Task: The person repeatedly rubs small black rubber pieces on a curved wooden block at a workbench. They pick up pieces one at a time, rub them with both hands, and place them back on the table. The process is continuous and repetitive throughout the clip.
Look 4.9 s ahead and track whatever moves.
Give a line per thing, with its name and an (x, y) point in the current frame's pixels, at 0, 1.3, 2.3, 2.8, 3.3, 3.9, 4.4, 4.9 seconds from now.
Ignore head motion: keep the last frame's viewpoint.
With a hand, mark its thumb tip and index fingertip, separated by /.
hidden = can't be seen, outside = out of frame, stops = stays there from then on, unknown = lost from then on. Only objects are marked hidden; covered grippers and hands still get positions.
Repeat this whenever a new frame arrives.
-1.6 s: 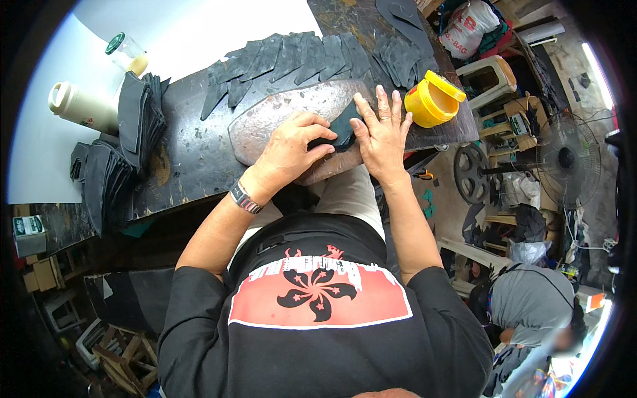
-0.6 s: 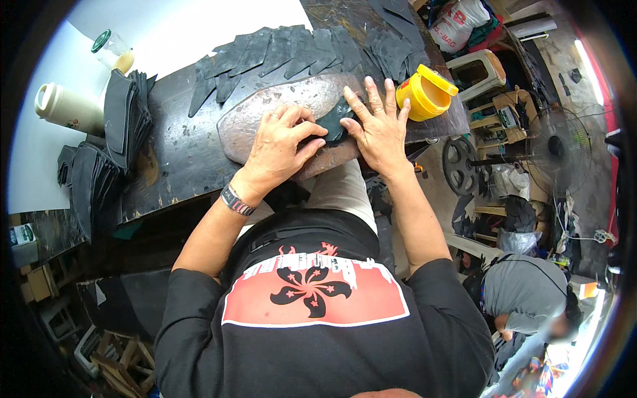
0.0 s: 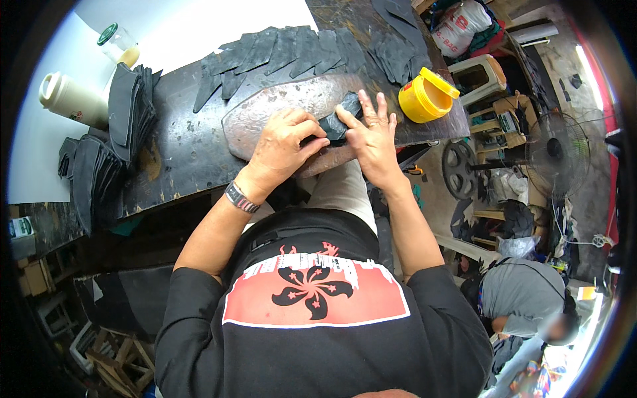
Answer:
black rubber piece: (337, 118) (337, 121) (343, 120) (340, 111) (344, 111) (212, 63) (206, 70) (206, 69)
left hand: (322, 144)/(318, 135) (322, 102)/(338, 108) (332, 122)/(336, 115) (336, 115)/(339, 90) (340, 116)/(340, 99) (215, 46)/(213, 29) (202, 48)/(194, 30) (299, 139)/(304, 112)
right hand: (341, 136)/(338, 111) (316, 158)/(316, 126) (363, 156)/(351, 136) (341, 118)/(345, 93) (364, 126)/(368, 86) (351, 133)/(367, 92) (351, 132)/(365, 93) (354, 128)/(370, 93)

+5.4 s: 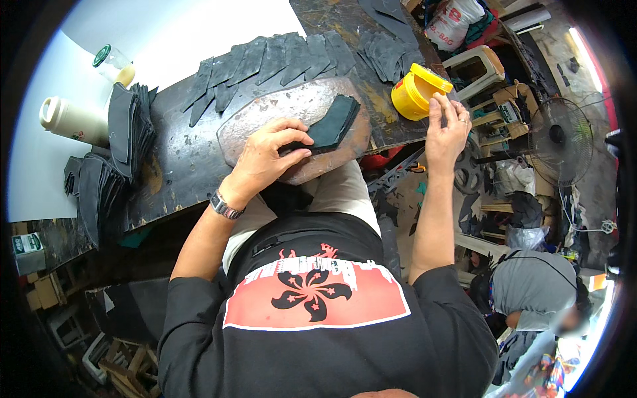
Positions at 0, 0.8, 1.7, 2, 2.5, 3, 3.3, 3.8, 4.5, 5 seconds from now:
left hand: (306, 154)/(308, 141) (309, 151)/(314, 141) (309, 152)/(312, 142) (309, 151)/(313, 142) (308, 152)/(310, 142) (307, 150)/(306, 129) (286, 126)/(313, 113) (307, 105)/(326, 110) (310, 111)/(326, 114) (315, 113)/(324, 114)
right hand: (426, 102)/(434, 94) (387, 115)/(366, 106) (348, 145)/(330, 129) (348, 121)/(347, 100) (326, 169)/(325, 138) (311, 166)/(316, 124) (310, 165)/(314, 126) (302, 174)/(302, 136) (314, 186)/(312, 150) (309, 191)/(305, 163)

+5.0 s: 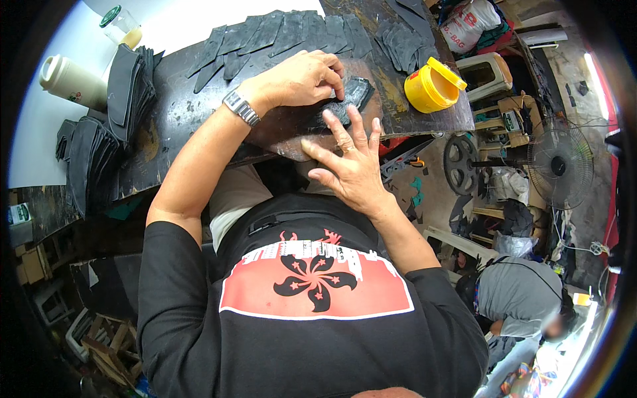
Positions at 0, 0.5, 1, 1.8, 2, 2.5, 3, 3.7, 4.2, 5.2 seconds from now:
black rubber piece: (346, 101) (348, 103) (352, 103) (353, 103) (353, 102) (352, 101) (311, 67) (353, 38) stops
left hand: (327, 92)/(335, 94) (342, 97)/(342, 79) (345, 98)/(346, 82) (345, 96)/(353, 78) (345, 98)/(353, 80) (347, 97)/(359, 83) (299, 45)/(317, 10) (349, 17)/(359, 5) (349, 32)/(349, 14) (325, 134)/(328, 116)
right hand: (312, 170)/(311, 141) (364, 104)/(370, 86) (389, 94)/(404, 70) (388, 96)/(400, 67) (379, 92)/(392, 63) (386, 86)/(395, 63) (350, 108)/(382, 69) (349, 109)/(373, 72) (357, 102)/(376, 72) (384, 91)/(405, 71)

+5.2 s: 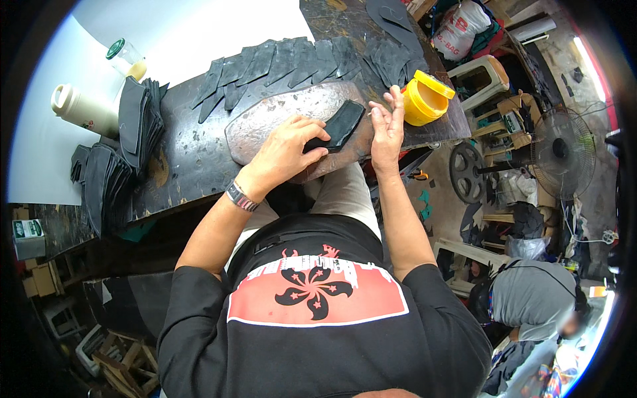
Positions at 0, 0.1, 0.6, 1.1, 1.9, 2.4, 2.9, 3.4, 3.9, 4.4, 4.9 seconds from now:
right hand: (375, 108)/(394, 87) (372, 105)/(390, 80) (354, 104)/(372, 76) (413, 115)/(417, 104) (421, 122)/(432, 119) (367, 119)/(354, 107) (346, 125)/(346, 102) (394, 132)/(423, 106) (405, 108)/(467, 98) (412, 108)/(467, 108) (346, 127)/(350, 104)

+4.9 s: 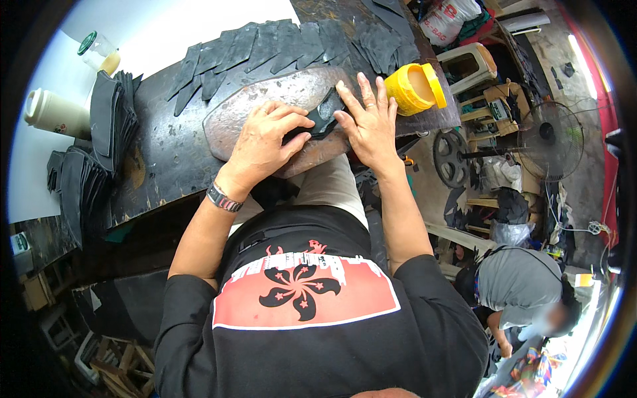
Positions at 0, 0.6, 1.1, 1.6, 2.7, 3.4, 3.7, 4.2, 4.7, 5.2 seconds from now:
black rubber piece: (323, 113) (323, 112) (324, 112) (318, 114) (325, 112) (332, 112) (332, 111) (301, 81) (314, 42) (315, 44)
left hand: (303, 137)/(306, 124) (302, 137)/(305, 124) (295, 124)/(307, 96) (312, 95)/(323, 95) (314, 102)/(322, 99) (329, 102)/(334, 79) (329, 102)/(338, 87) (297, 58)/(311, 25) (310, 24)/(311, 8) (322, 27)/(327, 9)
right hand: (333, 115)/(337, 90) (318, 140)/(317, 109) (304, 152)/(306, 114) (294, 157)/(297, 120) (329, 165)/(321, 141) (348, 113)/(357, 87) (378, 107)/(395, 78) (345, 115)/(369, 77) (331, 115)/(362, 83) (335, 116)/(361, 83)

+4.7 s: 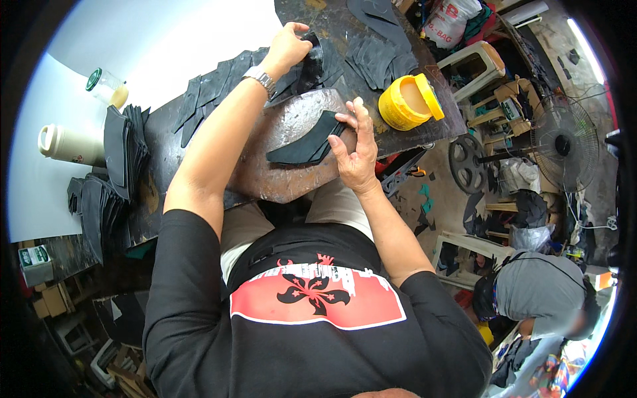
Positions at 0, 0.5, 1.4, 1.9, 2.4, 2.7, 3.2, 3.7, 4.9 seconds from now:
left hand: (304, 45)/(304, 28) (314, 48)/(316, 29) (309, 165)/(310, 150) stops
right hand: (328, 137)/(355, 102) (331, 138)/(355, 102) (351, 123)/(358, 93) (332, 140)/(333, 113) (401, 116)/(416, 101) (402, 115)/(420, 100) (371, 141)/(371, 123) (328, 139)/(335, 108) (334, 146)/(337, 115)

